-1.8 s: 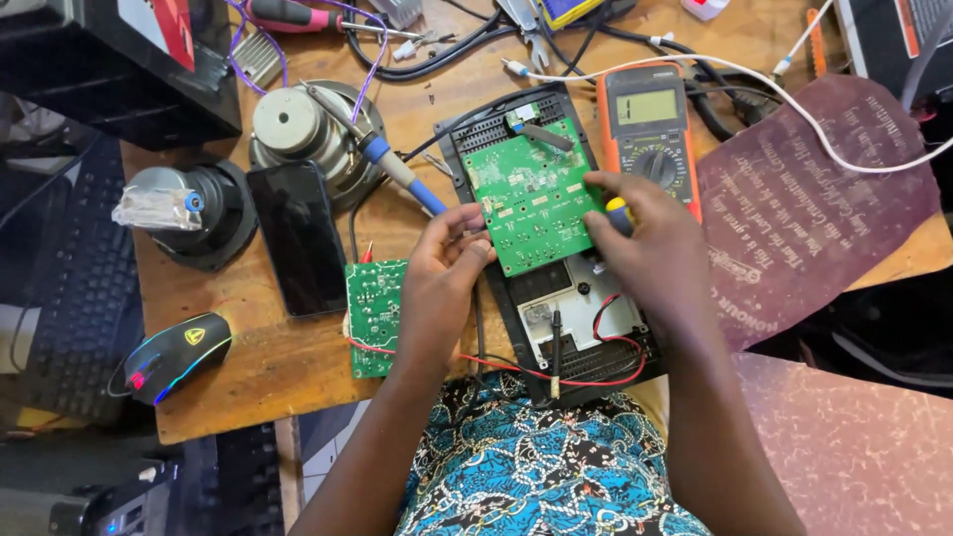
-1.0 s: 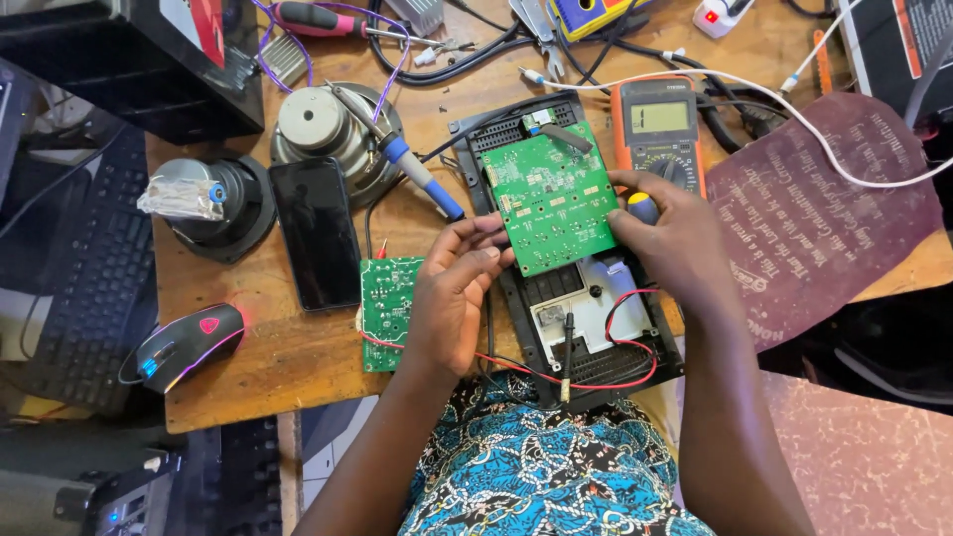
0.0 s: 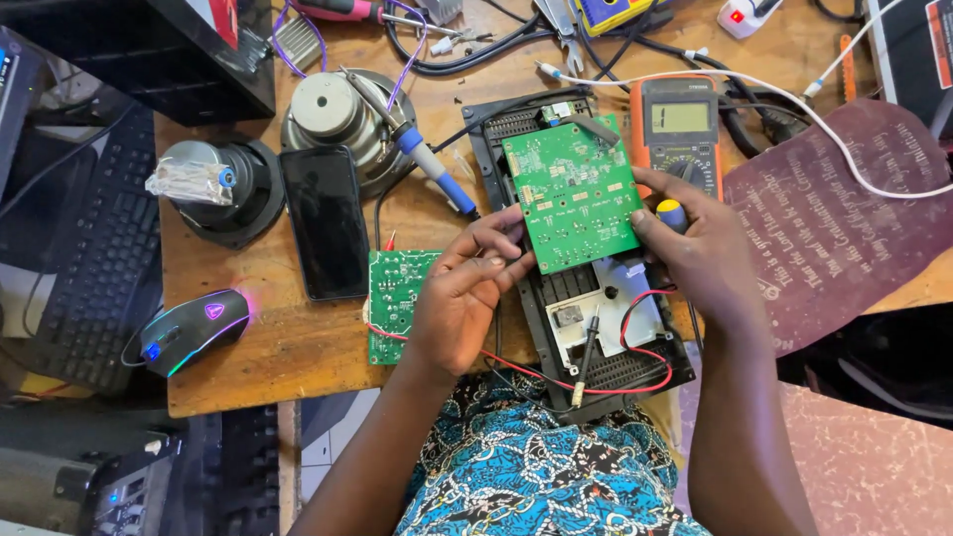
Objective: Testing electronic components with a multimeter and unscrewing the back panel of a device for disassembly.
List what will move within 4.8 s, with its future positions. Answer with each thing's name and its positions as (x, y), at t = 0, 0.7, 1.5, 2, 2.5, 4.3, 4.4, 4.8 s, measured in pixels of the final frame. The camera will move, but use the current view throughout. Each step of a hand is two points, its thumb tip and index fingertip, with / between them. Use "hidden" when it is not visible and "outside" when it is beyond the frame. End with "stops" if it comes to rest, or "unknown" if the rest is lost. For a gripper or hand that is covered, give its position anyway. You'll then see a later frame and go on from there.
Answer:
blue and yellow screwdriver: (672, 217) (676, 218) (709, 295) (728, 346) (757, 405) (856, 309) (870, 296) outside
small green power supply board: (399, 304) (399, 304) (399, 304) (399, 304) (399, 304) (477, 315) (478, 315) (460, 298)
red multimeter test lead: (643, 369) (643, 369) (643, 369) (664, 388) (664, 402) (773, 294) (779, 291) (816, 266)
black multimeter test probe: (587, 357) (587, 357) (587, 357) (587, 357) (587, 357) (671, 275) (673, 274) (686, 268)
left hand: (501, 263)/(508, 253) (512, 273)/(517, 251) (549, 303)/(520, 239) (527, 375)/(545, 344) (547, 405)/(524, 414) (426, 345)/(451, 344) (427, 341)/(456, 343) (530, 356)/(554, 336)
right hand: (647, 218)/(642, 179) (642, 219)/(638, 181) (685, 287)/(676, 274) (700, 344)/(692, 341) (715, 413)/(682, 389) (895, 257)/(899, 292) unknown

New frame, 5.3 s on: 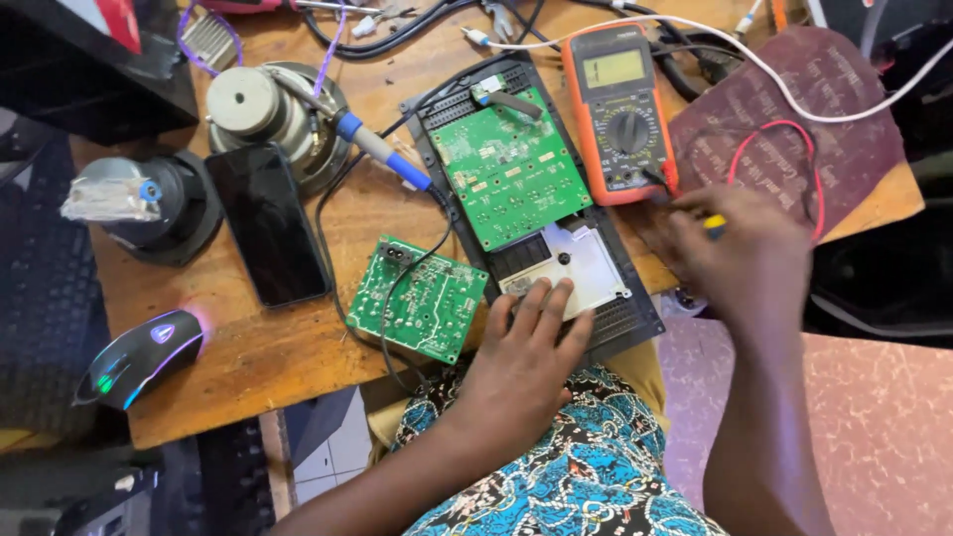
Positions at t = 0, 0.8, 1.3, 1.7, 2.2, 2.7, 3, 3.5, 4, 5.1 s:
large green circuit board: (511, 168) (511, 159) (536, 92) hidden hidden hidden hidden hidden hidden hidden
black plastic back panel: (536, 226) (571, 240) (649, 130) (624, 77) (557, 171) (559, 184) (561, 185) (564, 184) (548, 190) (543, 204)
blue and yellow screwdriver: (712, 226) (679, 243) (732, 189) (797, 124) (650, 73) (645, 90) (641, 91) (639, 88) (624, 110) (499, 12)
black multimeter test probe: (650, 217) (692, 182) stops
left hand: (562, 393)/(584, 317) (638, 394)/(642, 365) (457, 225)/(403, 120) (431, 243)/(453, 205) (352, 53)/(365, 56) outside outside outside (492, 254)/(479, 208) (513, 158)/(523, 146)
right hand: (669, 219)/(678, 203) (630, 259)/(624, 205) (700, 103)/(675, 89) outside/(762, 0) (600, 67)/(601, 90) (598, 79)/(616, 117) (591, 67)/(618, 114) (595, 78)/(610, 74) (588, 107)/(601, 69) (465, 54)/outside

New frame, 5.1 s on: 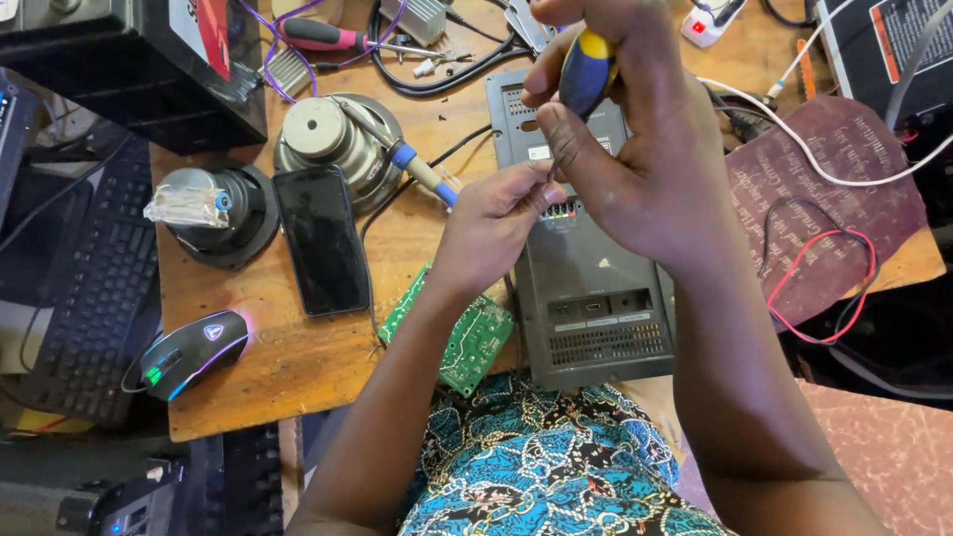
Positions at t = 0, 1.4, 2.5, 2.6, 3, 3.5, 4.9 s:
blue and yellow screwdriver: (585, 74) (578, 94) (579, 110) (575, 119) (575, 116) (594, 118) (589, 94)
left hand: (561, 192)/(570, 181) (551, 193)/(564, 186) (551, 191)/(553, 204) (554, 191)/(548, 207) (554, 190)/(549, 208) (558, 194)/(553, 209) (559, 189)/(559, 201)
right hand: (549, 104)/(560, 25) (537, 104)/(552, 36) (596, 73)/(564, 58) (609, 84)/(561, 70) (580, 79)/(561, 67) (621, 79)/(589, 74) (642, 49)/(583, 47)

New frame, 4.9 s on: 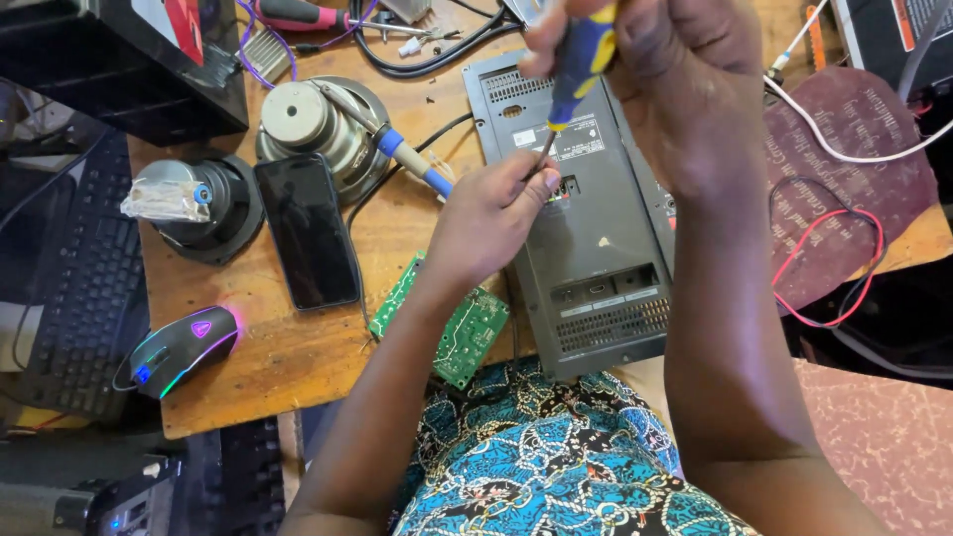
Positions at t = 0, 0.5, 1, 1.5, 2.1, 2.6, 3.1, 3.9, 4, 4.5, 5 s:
black plastic back panel: (578, 217) (578, 217) (578, 217) (578, 217) (578, 217) (578, 217) (578, 217) (578, 217) (578, 217) (580, 209) (607, 191)
blue and yellow screwdriver: (576, 71) (546, 88) (554, 60) (597, 66) (575, 53) (617, 66) (629, 79) (746, 167) (746, 167) (731, 168) (731, 168)
left hand: (551, 174)/(551, 187) (549, 174)/(554, 174) (533, 173)/(542, 165) (544, 179)/(533, 181) (525, 203)/(516, 201) (526, 199)/(520, 203) (525, 199)/(519, 205) (410, 82)/(416, 94) (411, 88)/(415, 98) (521, 233)/(513, 234) (531, 221)/(548, 217)
right hand: (633, 19)/(569, 18) (569, 32)/(554, 25) (523, 135)/(517, 95) (531, 141)/(526, 120) (529, 144)/(533, 124) (537, 155)/(547, 140) (557, 162)/(556, 143) (751, 223)/(760, 205) (758, 230)/(764, 199) (733, 215)/(724, 195) (681, 236)/(677, 211)

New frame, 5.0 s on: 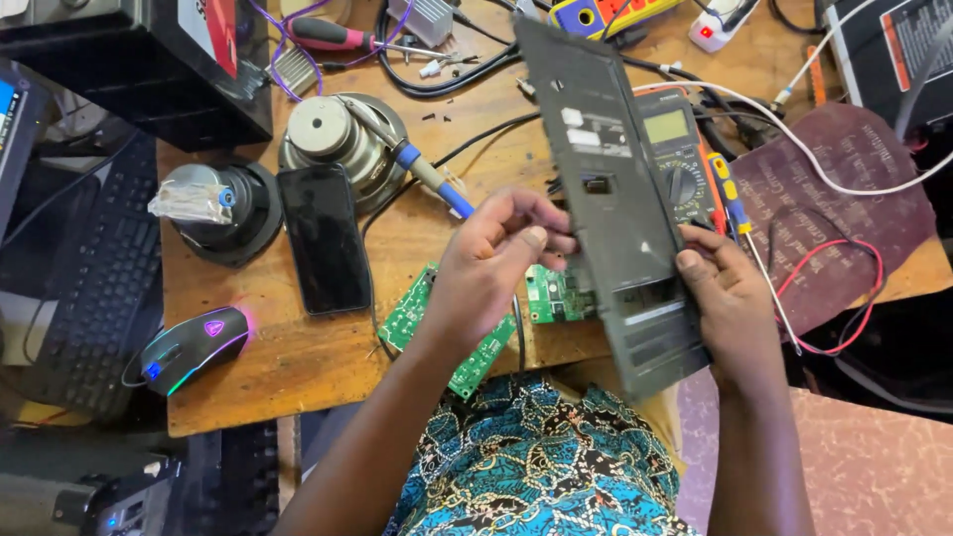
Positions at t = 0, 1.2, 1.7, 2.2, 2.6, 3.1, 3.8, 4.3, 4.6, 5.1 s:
large green circuit board: (557, 293) (614, 247) (578, 291) (613, 295) (613, 299) (609, 298) (549, 289) (539, 304) (589, 331) (585, 275)
black plastic back panel: (615, 208) (775, 193) (669, 205) (657, 229) (648, 203) (648, 203) (641, 220) (635, 227) (686, 247) (866, 228)
left hand: (542, 233)/(558, 229) (576, 269)/(583, 249) (548, 231)/(564, 241) (589, 236)/(562, 278) (604, 238)/(556, 272) (603, 237)/(581, 283) (513, 219)/(526, 229) (505, 236)/(515, 240) (564, 270)/(557, 260) (558, 226)/(535, 257)
right hand: (684, 255)/(681, 232) (682, 307)/(676, 290) (729, 313)/(722, 292) (746, 331)/(741, 309) (760, 296)/(758, 275) (663, 279)/(663, 277) (731, 240)/(751, 222) (716, 241)/(741, 217) (810, 279)/(817, 259) outside

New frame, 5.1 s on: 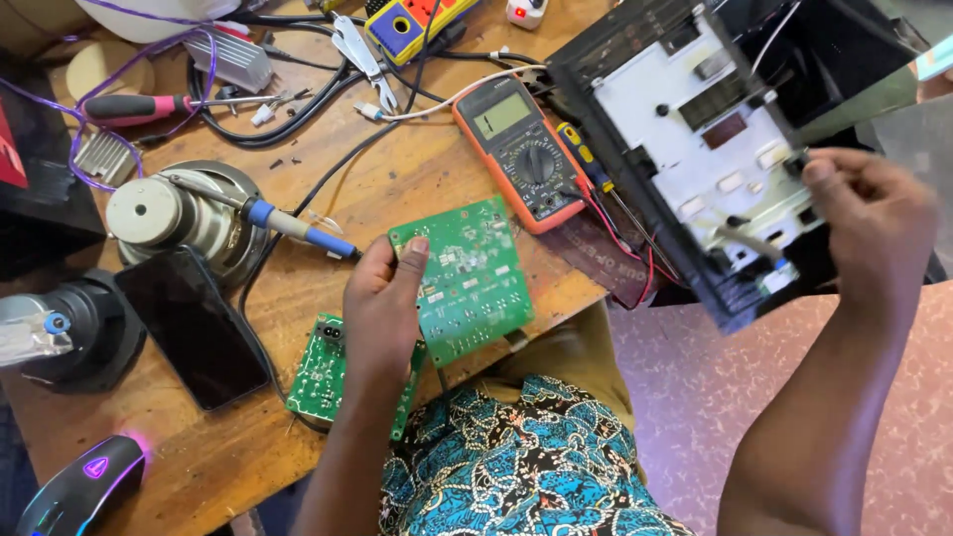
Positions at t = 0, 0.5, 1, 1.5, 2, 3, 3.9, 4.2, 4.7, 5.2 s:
large green circuit board: (463, 280) (466, 265) (467, 263) (453, 260) (446, 258) stops
black plastic back panel: (700, 156) (659, 107) (657, 121) (657, 121) (657, 121) (657, 121) (650, 127) (652, 137) stops
blue and yellow screwdriver: (587, 159) (587, 159) (586, 167) (550, 158) stops
red multimeter test lead: (625, 246) (625, 246) (625, 246) (625, 246) (626, 282) (622, 304) (574, 338) (496, 411) (534, 421) (402, 458)
black multimeter test probe: hidden hidden hidden (562, 247) (562, 247) hidden (488, 262) (422, 373) (464, 381) (518, 342)
left hand: (422, 241)/(407, 279) (432, 246)/(406, 252) (437, 258)/(396, 210) (442, 281)/(410, 231) (542, 308)/(543, 280) (578, 316)/(588, 286) (518, 319)/(548, 319) (489, 395)/(506, 416) (548, 435)/(559, 453) (402, 466)/(441, 435)
right hand: (804, 165)/(805, 157) (750, 97)/(749, 101) (614, 216)/(615, 190) (588, 234)/(588, 190) (662, 261)/(632, 243) (645, 295)/(646, 285) (678, 229)/(675, 206) (606, 264)/(592, 249) (440, 368)/(421, 361) (483, 306)/(469, 291)

